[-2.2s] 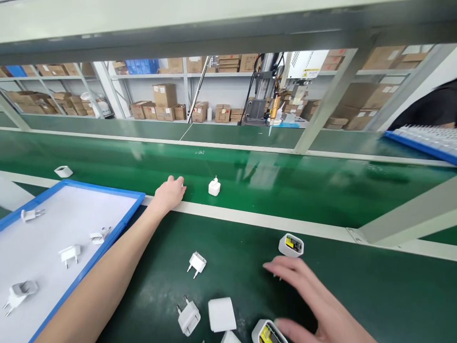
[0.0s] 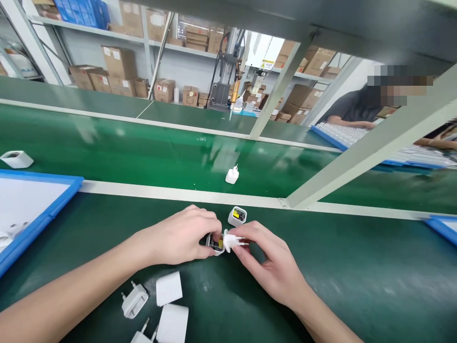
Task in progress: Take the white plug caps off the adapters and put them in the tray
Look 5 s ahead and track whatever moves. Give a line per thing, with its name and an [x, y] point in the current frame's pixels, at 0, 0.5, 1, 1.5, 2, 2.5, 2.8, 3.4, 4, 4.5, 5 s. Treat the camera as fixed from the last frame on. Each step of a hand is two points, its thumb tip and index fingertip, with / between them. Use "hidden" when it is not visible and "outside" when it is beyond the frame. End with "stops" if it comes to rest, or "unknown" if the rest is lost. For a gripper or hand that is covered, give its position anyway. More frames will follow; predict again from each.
white adapter body with circuit board: [215, 244] [215, 247] [220, 254] [220, 253] [226, 254] [246, 269] [252, 261] [253, 179] stops
white two-pin plug cap: [231, 241] [223, 244] [225, 247] [222, 248] [228, 241] [244, 244] [251, 235] [256, 175] stops
white adapter body with circuit board: [16, 159] [16, 159] [16, 159] [16, 159] [16, 159] [16, 159] [16, 159] [129, 223] [201, 264] stops
white two-pin plug cap: [134, 301] [134, 301] [134, 301] [134, 301] [134, 301] [134, 301] [134, 301] [134, 301] [134, 295] [134, 290] [257, 257]
left hand: [218, 254]/[214, 246] [218, 257]/[220, 245] [218, 260]/[217, 250] [222, 262]/[215, 250] [229, 257]/[227, 242] [246, 271]/[239, 233] [255, 269]/[246, 227] [158, 173]/[159, 157] [203, 278]/[202, 257] [129, 296]/[138, 291] [239, 310]/[231, 256]
right hand: [237, 245]/[229, 237] [230, 248]/[221, 246] [235, 249]/[226, 252] [239, 250]/[228, 260] [237, 247]/[240, 231] [225, 279]/[226, 252] [235, 262]/[235, 241] [237, 234]/[241, 207] [227, 243]/[226, 221] [227, 245]/[225, 224] [247, 251]/[238, 242]

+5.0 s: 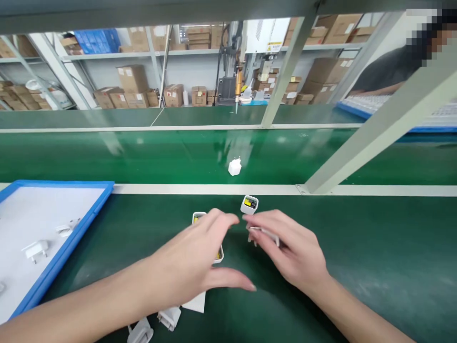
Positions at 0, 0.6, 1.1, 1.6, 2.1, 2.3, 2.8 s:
white adapter body with circuit board: [218, 254] [246, 251] [247, 256] [244, 253] [246, 255] stops
white two-pin plug cap: [263, 235] [280, 207] [249, 228] [246, 235] [244, 237] [243, 236] [242, 241]
left hand: [249, 283]/[241, 239] [255, 259]/[245, 250] [255, 263]/[244, 247] [246, 256]/[235, 245] [247, 255]/[236, 245] [248, 256]/[237, 245] [242, 251]/[238, 244]
right hand: [255, 233]/[244, 224] [270, 211]/[262, 202] [253, 233]/[254, 223] [247, 239]/[244, 240] [243, 237]/[245, 240] [243, 237]/[244, 240] [248, 238]/[251, 255]

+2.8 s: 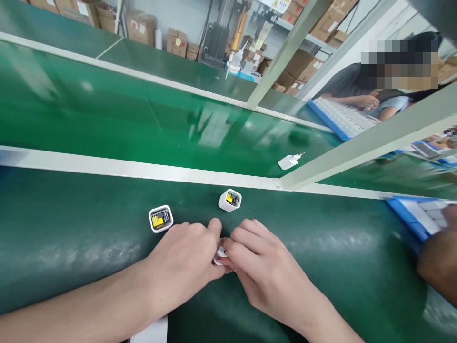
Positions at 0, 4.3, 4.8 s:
left hand: [216, 255]/[213, 246] outside outside

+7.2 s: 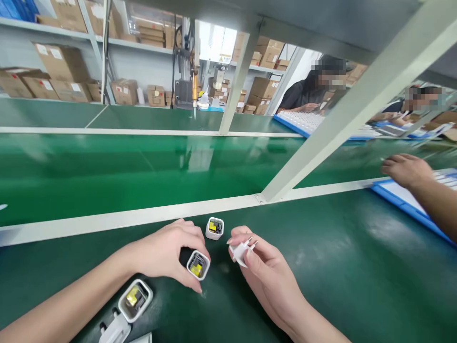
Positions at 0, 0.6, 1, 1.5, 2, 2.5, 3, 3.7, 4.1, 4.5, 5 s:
white adapter body with circuit board: [198, 265] [198, 260] [195, 260] [195, 258] [146, 179] [142, 181] [160, 204] [160, 217] [157, 221] [159, 221] [150, 205]
white two-pin plug cap: [241, 252] [199, 249] [189, 257] [186, 256] [142, 176] [140, 177] [156, 191] [162, 200] [158, 205] [160, 204] [149, 192]
left hand: [201, 294]/[207, 267] [210, 287]/[209, 253] [205, 283]/[203, 255] [207, 281]/[203, 253] [161, 188]/[154, 188] [152, 185]/[152, 176] [167, 203]/[171, 195] [166, 222]/[173, 200] [167, 223]/[172, 204] [164, 227]/[171, 202] [161, 207]/[161, 192]
right hand: [242, 248]/[230, 246] [202, 248]/[205, 249] [195, 258]/[198, 261] [192, 257]/[199, 264] [205, 252]/[204, 238] [174, 303]/[151, 285] [174, 207]/[173, 189] [169, 229]/[165, 209] [166, 232]/[162, 213] [168, 230]/[161, 213] unknown

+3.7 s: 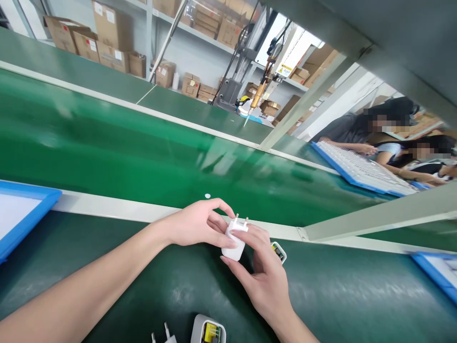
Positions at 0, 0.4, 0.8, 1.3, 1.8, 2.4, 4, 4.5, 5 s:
white adapter body with circuit board: [209, 332] [209, 332] [209, 332] hidden hidden [208, 331] [219, 255] [222, 263] [224, 272]
white adapter body with circuit board: [233, 244] [232, 249] [234, 250] [231, 232] [192, 170] [370, 257] stops
white two-pin plug cap: [239, 227] [236, 231] [240, 232] [235, 217] [200, 167] [383, 254] stops
white adapter body with circuit board: hidden hidden outside outside outside [28, 171] hidden hidden hidden
left hand: [235, 250]/[234, 221] [236, 251]/[233, 225] [234, 257]/[234, 224] [227, 230]/[230, 212] [207, 181]/[206, 166] [115, 147]/[106, 145] [235, 230]/[229, 233] unknown

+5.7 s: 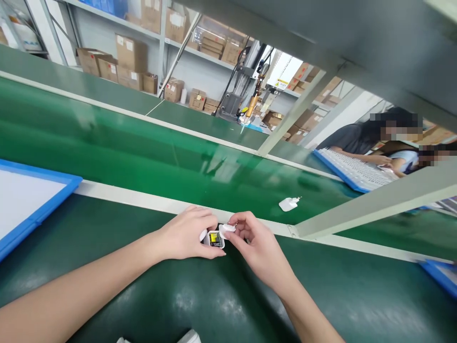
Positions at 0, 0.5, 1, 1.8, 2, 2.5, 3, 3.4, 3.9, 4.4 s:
white adapter body with circuit board: [214, 239] [219, 241] [221, 242] [218, 245] [218, 244] [213, 226] [192, 186] [212, 192] stops
white two-pin plug cap: [228, 230] [228, 238] [229, 236] [226, 242] [225, 242] [220, 225] [197, 179] [215, 186] stops
white adapter body with circuit board: outside outside outside outside outside outside outside outside [111, 165] outside
left hand: [222, 252]/[208, 236] [223, 251]/[220, 235] [231, 258]/[213, 244] [230, 264]/[215, 245] [230, 264]/[215, 245] [221, 234]/[209, 225] [200, 182]/[186, 176] [232, 243]/[217, 221] [131, 173]/[130, 162] [196, 294]/[204, 256]
right hand: [228, 227]/[230, 225] [222, 236]/[222, 242] [225, 234]/[228, 241] [225, 241]/[226, 248] [225, 241]/[228, 252] [225, 233]/[226, 229] [214, 232]/[215, 220] [224, 244]/[215, 234] [208, 255]/[203, 236] [197, 274]/[188, 250]

